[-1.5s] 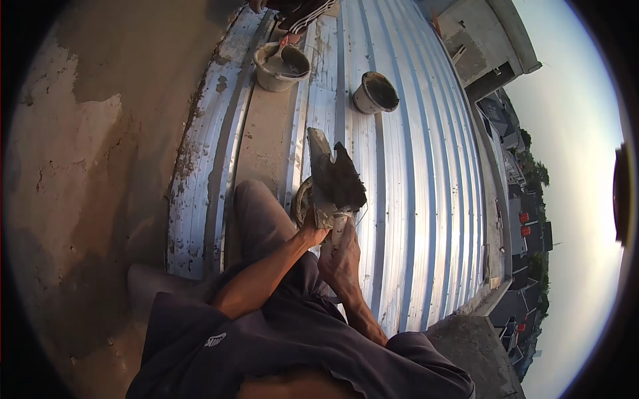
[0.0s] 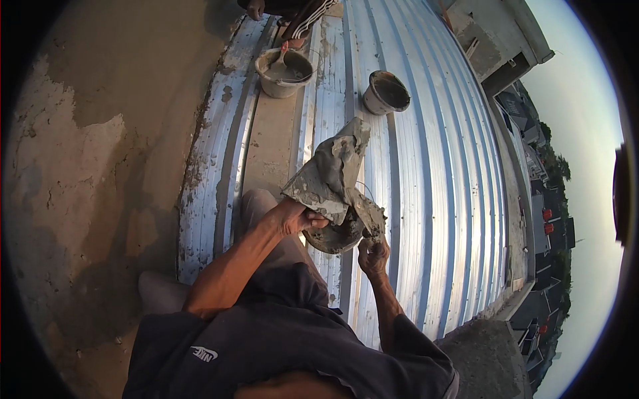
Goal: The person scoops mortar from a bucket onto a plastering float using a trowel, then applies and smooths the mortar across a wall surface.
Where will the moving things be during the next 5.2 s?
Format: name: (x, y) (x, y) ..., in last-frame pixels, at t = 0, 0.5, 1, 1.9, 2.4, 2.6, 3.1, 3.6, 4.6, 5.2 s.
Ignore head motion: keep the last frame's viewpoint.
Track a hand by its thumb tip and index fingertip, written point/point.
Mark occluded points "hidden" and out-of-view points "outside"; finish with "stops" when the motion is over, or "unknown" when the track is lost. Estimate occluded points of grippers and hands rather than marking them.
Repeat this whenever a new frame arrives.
long white plastering float: (329, 172) (280, 167) (197, 179) (101, 156) (29, 163) (16, 177) (139, 146) (69, 162) (132, 169) (128, 159)
small mortar trowel: (369, 219) (348, 224) (344, 230) stops
left hand: (322, 187)/(324, 198) (267, 188)/(269, 202) (175, 215)/(199, 210) unknown
right hand: (365, 241)/(367, 231) (355, 229)/(365, 229) (256, 181)/(235, 193) (114, 152)/(109, 167) (40, 154)/(39, 178) (39, 164)/(21, 172) (149, 142)/(139, 152) (89, 151)/(88, 175) (145, 163)/(130, 164) (136, 158)/(135, 173)

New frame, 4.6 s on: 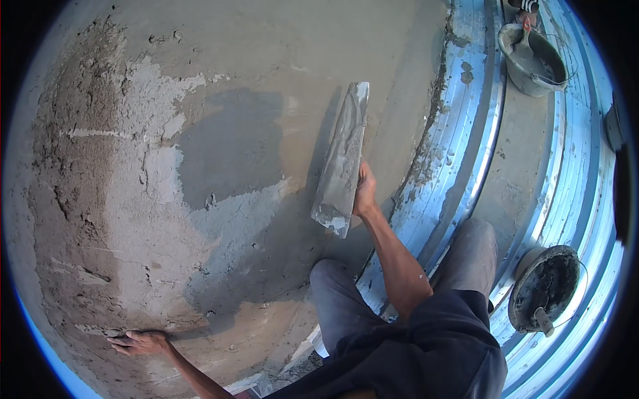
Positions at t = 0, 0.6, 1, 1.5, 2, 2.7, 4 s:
long white plastering float: (341, 162) (336, 149) (317, 137) (380, 163) (352, 136) (235, 82) (135, 273)
right hand: (361, 158)/(339, 155) (348, 151)/(346, 167) (329, 136)/(329, 155) (393, 159)/(379, 164) (360, 134)/(356, 147) (250, 99)/(275, 109) (151, 273)/(170, 266)

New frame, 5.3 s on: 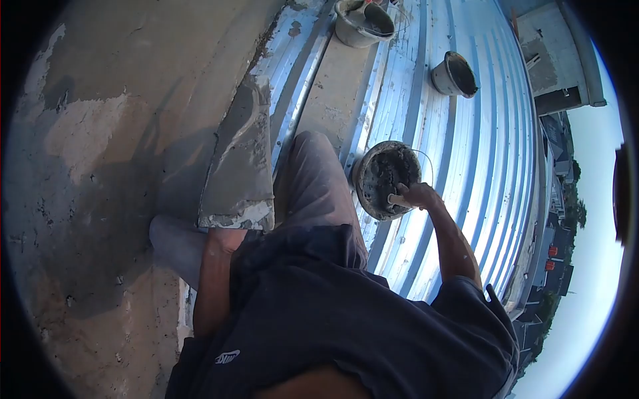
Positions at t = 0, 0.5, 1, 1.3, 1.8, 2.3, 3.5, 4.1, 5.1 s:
long white plastering float: (240, 162) (240, 167) (247, 160) (256, 155) (297, 145) (371, 150) (375, 147) (311, 124) hidden
small mortar trowel: (393, 198) (404, 179) (400, 196) (390, 190) (376, 191) (421, 195) (424, 188) (401, 204) (401, 204)
left hand: (216, 197)/(239, 192) (244, 220)/(241, 206) (217, 196)/(238, 183) (231, 192)/(247, 181) (294, 188)/(290, 171) (361, 186)/(363, 178) (362, 173)/(366, 178) (291, 154)/(302, 160) unknown
right hand: (398, 186)/(413, 195) (418, 193)/(423, 191) (403, 211)/(405, 197) (386, 196)/(391, 199) (388, 201)/(382, 206) (431, 228)/(416, 224) (437, 204)/(432, 211) (363, 152)/(344, 155) unknown

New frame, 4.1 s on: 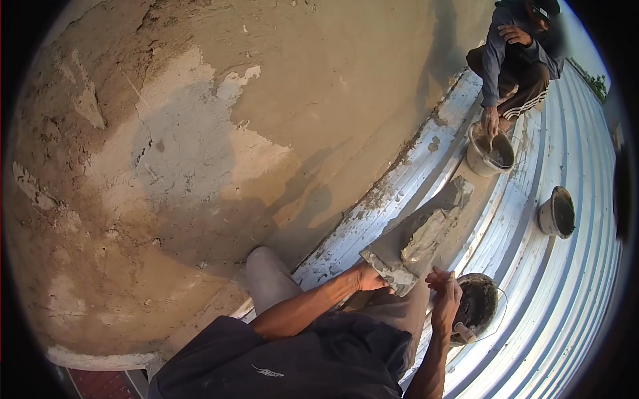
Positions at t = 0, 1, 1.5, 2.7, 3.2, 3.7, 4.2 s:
long white plastering float: (419, 237) (250, 46) outside (64, 79) outside outside (152, 22)
left hand: (396, 255)/(401, 264) (63, 242)/(42, 250) (48, 237)/(30, 246) stops
right hand: (449, 274)/(435, 271) (278, 52)/(255, 64) outside/(174, 6) (80, 75)/(103, 76) outside outside/(217, 12) (180, 20)/(197, 34)

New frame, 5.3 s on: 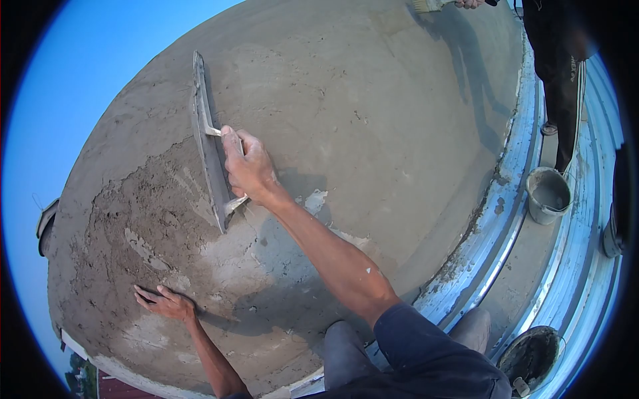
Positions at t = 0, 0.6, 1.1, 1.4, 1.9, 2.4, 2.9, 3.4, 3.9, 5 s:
long white plastering float: (210, 142) (326, 146) (366, 182) (332, 115) (246, 98) (340, 104) (374, 132) (289, 72) (224, 160) (304, 124)
right hand: (230, 128)/(236, 151) (340, 160)/(351, 166) (381, 181)/(372, 191) (356, 104)/(341, 121) (271, 81)/(267, 106) (357, 108)/(370, 116) (391, 125)/(381, 138) (297, 53)/(309, 74) (245, 145)/(265, 156) (318, 120)/(322, 136)

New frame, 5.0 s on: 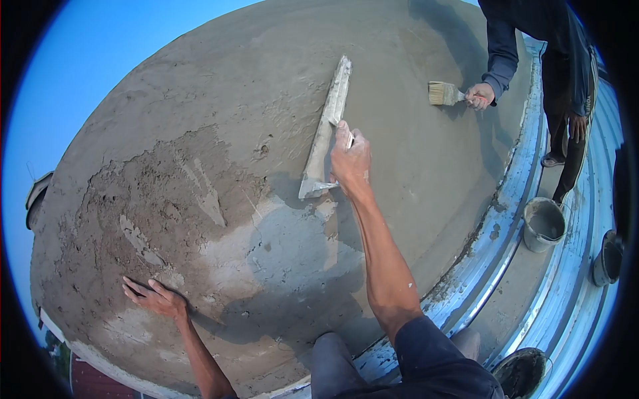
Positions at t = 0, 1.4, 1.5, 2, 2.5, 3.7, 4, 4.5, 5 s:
long white plastering float: (326, 132) (411, 210) (408, 195) (315, 142) (429, 176) (365, 96) (428, 93) (419, 176) (413, 97)
right hand: (341, 129)/(341, 146) (424, 210)/(412, 217) (421, 194)/(409, 203) (343, 138)/(344, 158) (438, 180)/(438, 189) (389, 90)/(381, 109) (437, 92)/(438, 103) (425, 176)/(419, 188) (427, 92)/(421, 104)

